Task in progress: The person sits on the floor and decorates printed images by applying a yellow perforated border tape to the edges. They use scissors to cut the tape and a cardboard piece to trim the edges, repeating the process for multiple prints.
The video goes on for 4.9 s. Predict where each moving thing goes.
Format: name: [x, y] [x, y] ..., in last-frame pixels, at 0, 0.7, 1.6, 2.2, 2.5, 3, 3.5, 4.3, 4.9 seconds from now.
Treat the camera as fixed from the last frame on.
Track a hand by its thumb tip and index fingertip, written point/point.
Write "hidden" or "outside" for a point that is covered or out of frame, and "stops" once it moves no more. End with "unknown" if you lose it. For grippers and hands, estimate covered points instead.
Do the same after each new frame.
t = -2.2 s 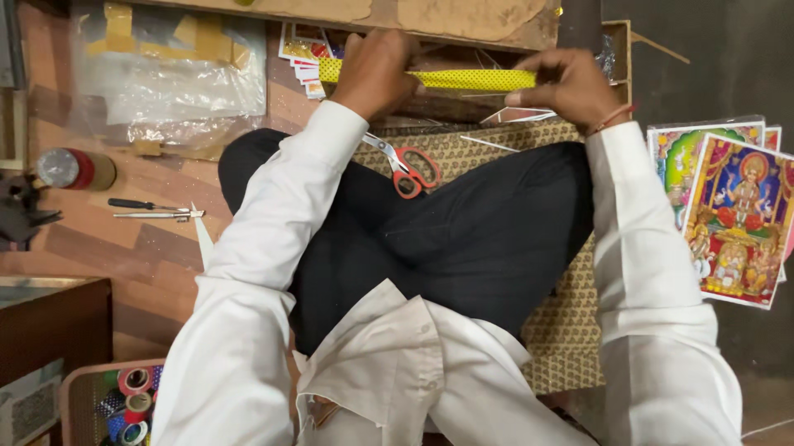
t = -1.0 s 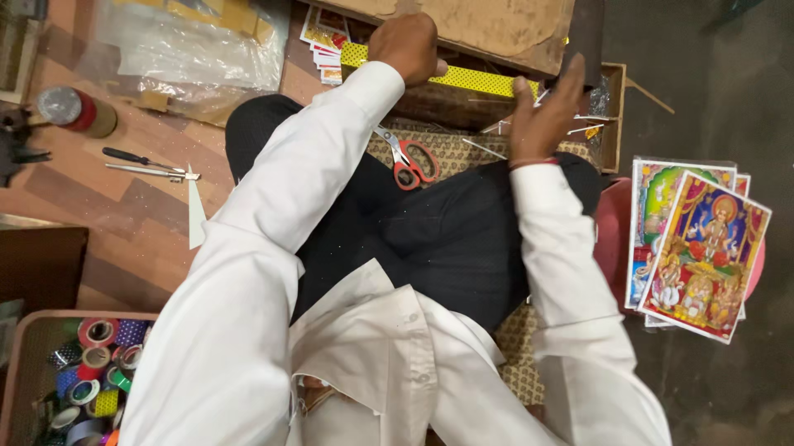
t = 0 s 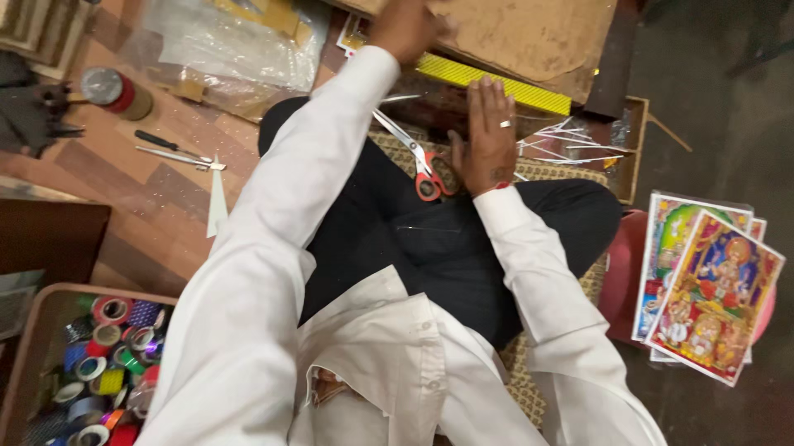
deity print with yellow border: [453, 97] [444, 99] [431, 112] [447, 108] [468, 112] [495, 82] [467, 40] [457, 3] [457, 3]
yellow dotted tape roll: outside outside outside outside outside outside outside [416, 23] [449, 94]
left hand: [460, 22]/[437, 20] [399, 51]/[395, 55] [397, 58]/[395, 57] [422, 79]/[427, 72] [415, 76]/[403, 57] [419, 12]/outside outside [405, 37]/[401, 20] [444, 105]/[443, 95]
right hand: [456, 136]/[476, 83] [448, 136]/[470, 87] [441, 93]/[433, 76] [460, 90]/[449, 72] [543, 116]/[552, 103] [594, 85]/[621, 67] [552, 83]/[533, 85] [491, 83]/[480, 88] [466, 93]/[466, 91]

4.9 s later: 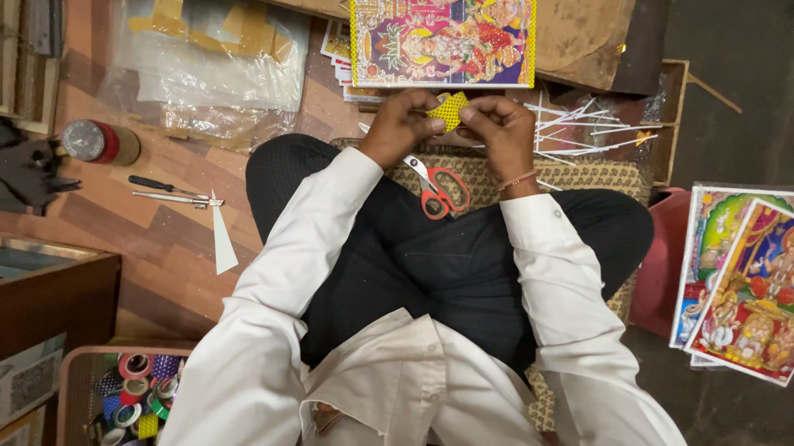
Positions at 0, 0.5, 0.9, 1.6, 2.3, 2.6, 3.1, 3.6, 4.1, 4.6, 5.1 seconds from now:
yellow dotted tape roll: [447, 113] [411, 120] [339, 96] [339, 89] [336, 92] [357, 95] stops
left hand: [442, 125]/[441, 113] [430, 133]/[413, 114] [364, 105]/[328, 110] [360, 86]/[346, 84] [362, 98]/[346, 89] [373, 96]/[357, 85] [371, 85]/[360, 81] [372, 84]/[362, 81] [368, 84]/[360, 81] [364, 86]/[355, 84] [372, 83]/[368, 80]
right hand: [466, 111]/[466, 107] [487, 103]/[491, 107] [529, 95]/[531, 102] [528, 91]/[530, 99] [531, 88]/[543, 84] [541, 88]/[547, 79] [543, 88]/[548, 79] [543, 88]/[549, 78] [542, 89]/[548, 80] [539, 87]/[545, 76] [542, 82]/[564, 67]

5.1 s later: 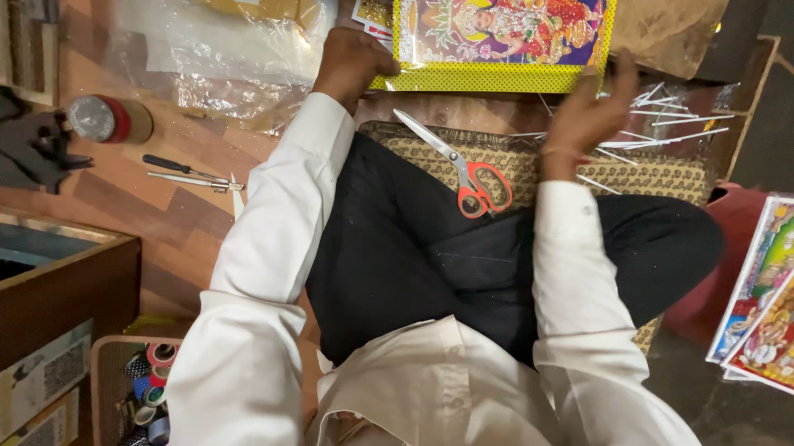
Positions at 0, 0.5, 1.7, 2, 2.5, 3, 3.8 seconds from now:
deity print with yellow border: [502, 17] [502, 17] [502, 17] [502, 17] [502, 17] [502, 17] [559, 13]
yellow dotted tape roll: [375, 82] [362, 84] [393, 83] [395, 82] [394, 81] hidden hidden
orange-handled scissors: [462, 167] [462, 167] [422, 185] [419, 159] [419, 154] [454, 180] [447, 187]
left hand: [394, 68]/[390, 63] [376, 71]/[374, 67] [409, 62]/[406, 59] [409, 58]/[409, 55] [409, 60]/[411, 55] [353, 38]/[341, 7] outside
right hand: [595, 68]/[625, 51] [455, 118]/[498, 51] [434, 198]/[413, 189] [419, 173]/[410, 162] [414, 170]/[411, 152] [472, 213]/[471, 182] [541, 7]/outside

